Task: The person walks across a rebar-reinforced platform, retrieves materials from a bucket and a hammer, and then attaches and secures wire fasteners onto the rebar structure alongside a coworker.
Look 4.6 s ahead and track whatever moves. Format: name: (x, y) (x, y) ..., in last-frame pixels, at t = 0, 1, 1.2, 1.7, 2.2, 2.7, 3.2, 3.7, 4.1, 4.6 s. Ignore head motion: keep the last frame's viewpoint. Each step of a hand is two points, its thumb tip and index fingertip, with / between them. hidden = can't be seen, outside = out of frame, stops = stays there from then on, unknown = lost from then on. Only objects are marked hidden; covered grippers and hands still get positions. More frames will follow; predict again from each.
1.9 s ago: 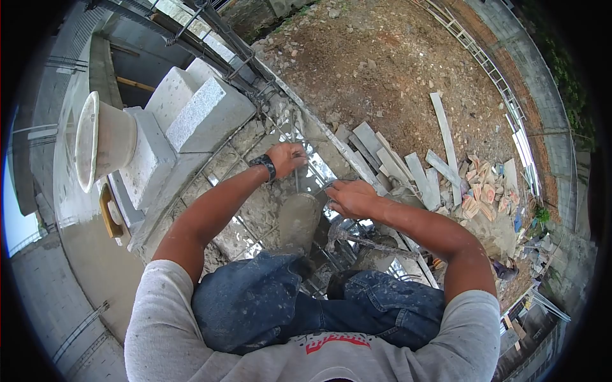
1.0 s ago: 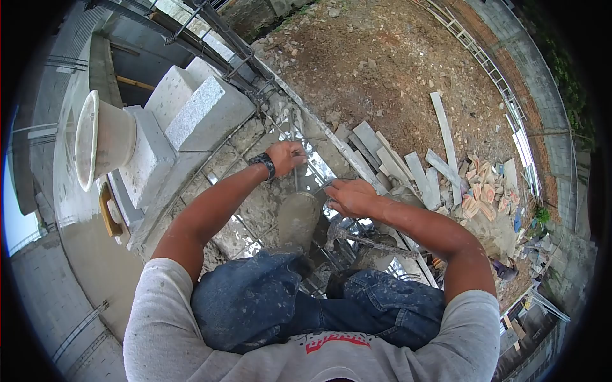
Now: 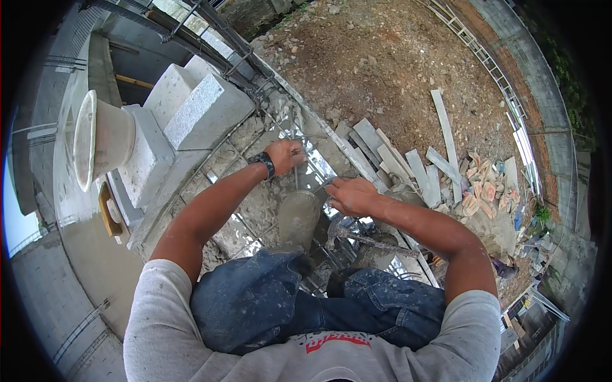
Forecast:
claw hammer: (367, 242) (367, 242) (367, 242) (367, 242) (367, 242) (366, 237) (364, 236) (364, 212) (403, 145) (399, 179)
right hand: (333, 205)/(335, 194) (333, 206)/(333, 193) (333, 205)/(334, 194) (334, 212)/(336, 197) (352, 226)/(353, 215) (356, 245)/(359, 234) (350, 243)/(353, 235) (362, 222)/(363, 210) (393, 149)/(397, 145) (387, 176)/(393, 177)

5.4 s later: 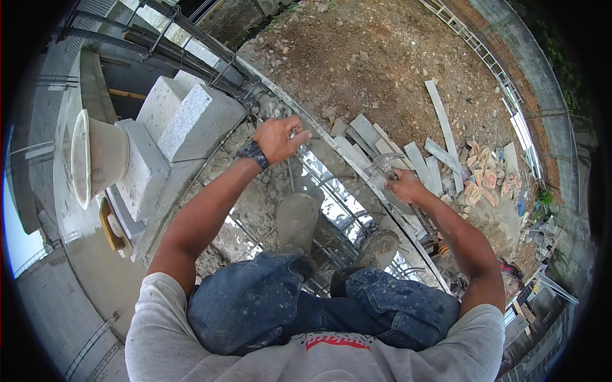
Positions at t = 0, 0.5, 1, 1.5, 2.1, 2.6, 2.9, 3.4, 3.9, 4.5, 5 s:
claw hammer: (396, 181) (403, 188) (414, 209) (408, 199) stops
left hand: (310, 137)/(296, 137) (354, 168)/(345, 161) (365, 176)/(353, 169) (364, 173)/(354, 166) (364, 172)/(354, 167) (365, 172)/(354, 166) (362, 172)/(353, 166) (334, 200)/(330, 195) (340, 203)/(333, 202) (339, 202)/(334, 197) (339, 202)/(333, 195)
right hand: (386, 187)/(390, 182) (392, 190)/(400, 181) (404, 206)/(406, 198) (400, 200)/(402, 192) (402, 200)/(405, 191) (401, 204)/(402, 195) (402, 202)/(404, 193) (397, 200)/(401, 188) (401, 200)/(403, 188) (398, 201)/(398, 188) (398, 201)/(398, 189)

